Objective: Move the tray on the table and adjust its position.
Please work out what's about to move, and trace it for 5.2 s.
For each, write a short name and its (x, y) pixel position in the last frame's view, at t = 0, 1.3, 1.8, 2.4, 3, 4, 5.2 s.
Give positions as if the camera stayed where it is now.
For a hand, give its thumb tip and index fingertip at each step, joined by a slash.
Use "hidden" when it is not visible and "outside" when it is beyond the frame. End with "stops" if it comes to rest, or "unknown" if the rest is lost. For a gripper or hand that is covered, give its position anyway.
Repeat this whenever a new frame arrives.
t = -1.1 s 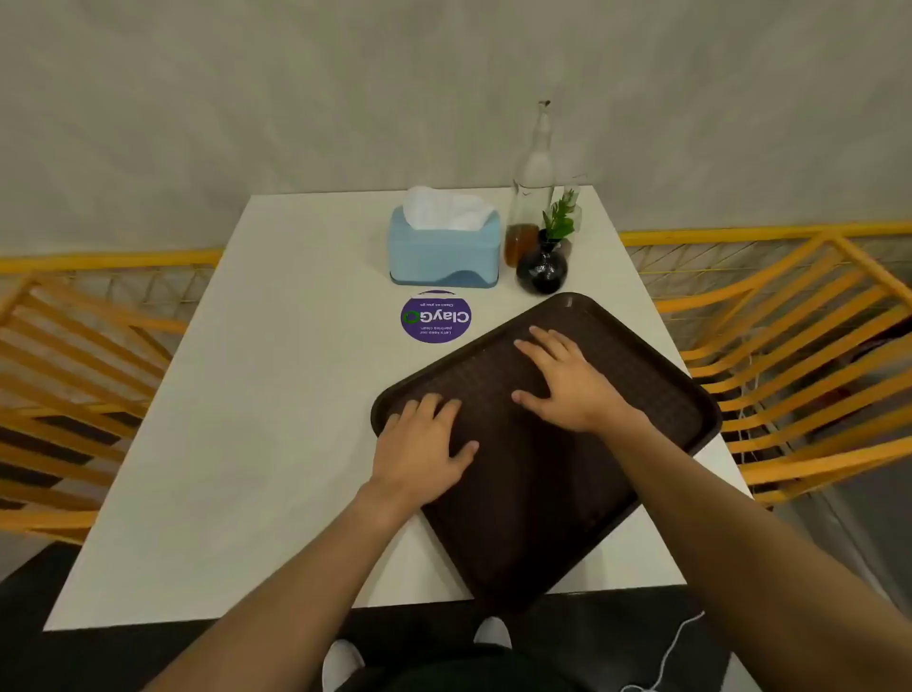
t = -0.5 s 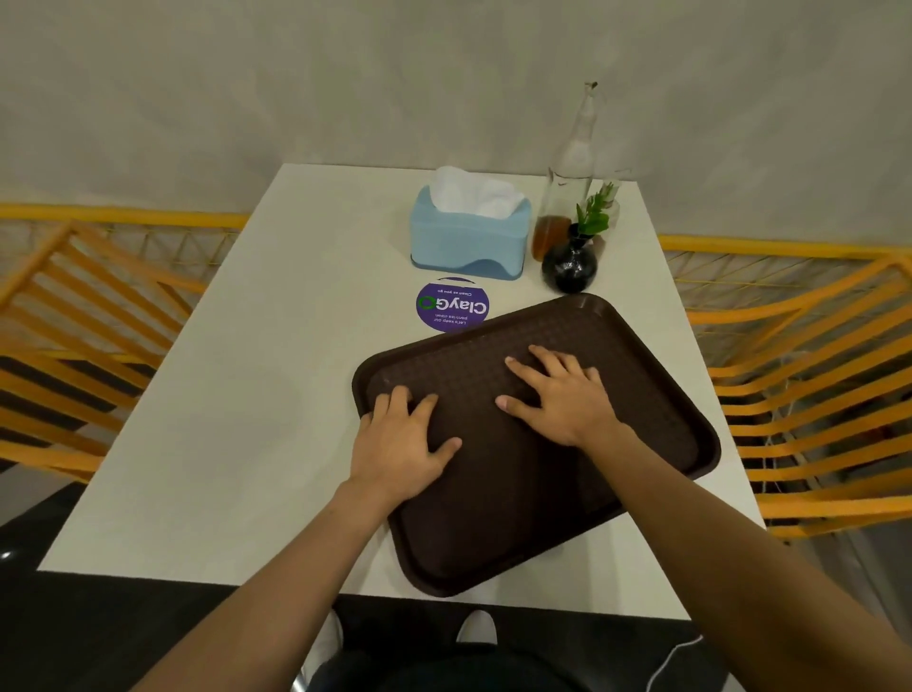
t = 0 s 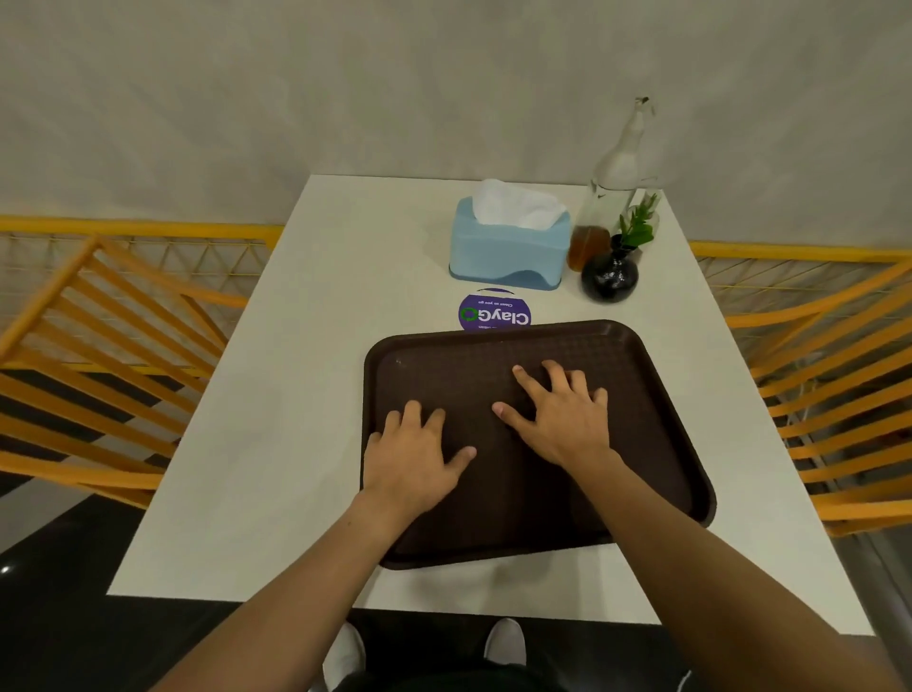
dark brown plastic tray: (530, 435) (365, 433) (356, 425) (341, 384) (321, 378) (325, 375) (321, 359)
left hand: (471, 443)/(438, 407) (332, 442)/(315, 400) (318, 429)/(303, 376) (282, 389)/(243, 352) (260, 385)/(225, 333) (266, 381)/(228, 331) (461, 249)/(425, 209)
right hand: (500, 401)/(520, 365) (378, 412)/(428, 386) (424, 393)/(437, 356) (408, 378)/(449, 338) (394, 389)/(437, 351) (395, 379)/(437, 343) (521, 256)/(569, 223)

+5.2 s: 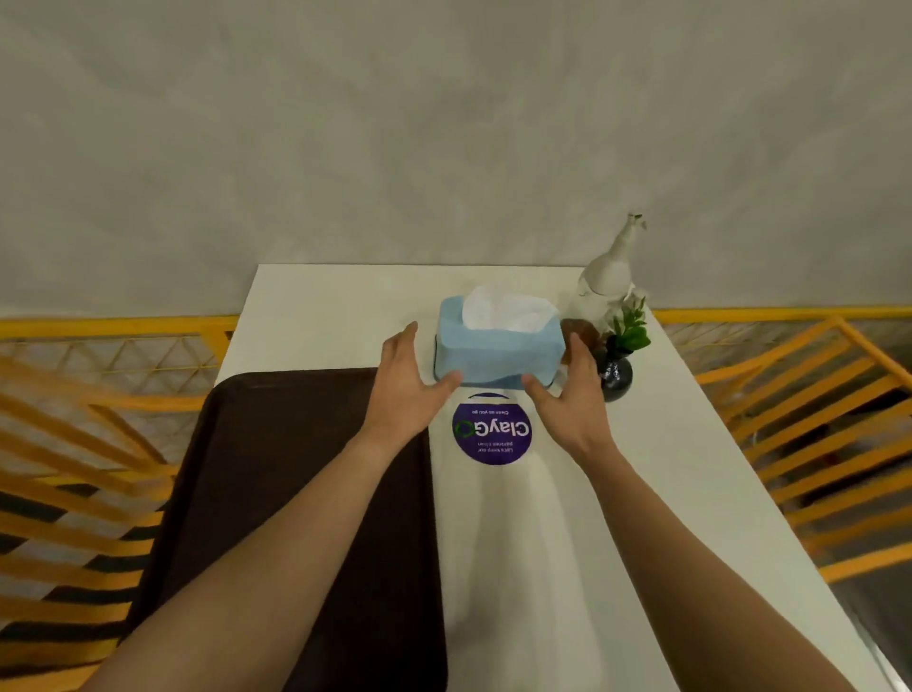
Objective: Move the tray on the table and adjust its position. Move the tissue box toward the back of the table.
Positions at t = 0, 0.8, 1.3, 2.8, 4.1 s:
light blue tissue box: (499, 341) (499, 339) (461, 316) (301, 266) (309, 264)
left hand: (461, 372)/(413, 324) (477, 361)/(450, 330) (434, 338)/(407, 304) (258, 277)/(243, 251) (265, 296)/(240, 262)
right hand: (525, 373)/(569, 333) (530, 369)/(552, 338) (498, 341)/(519, 315) (323, 275)/(354, 261) (326, 278)/(357, 262)

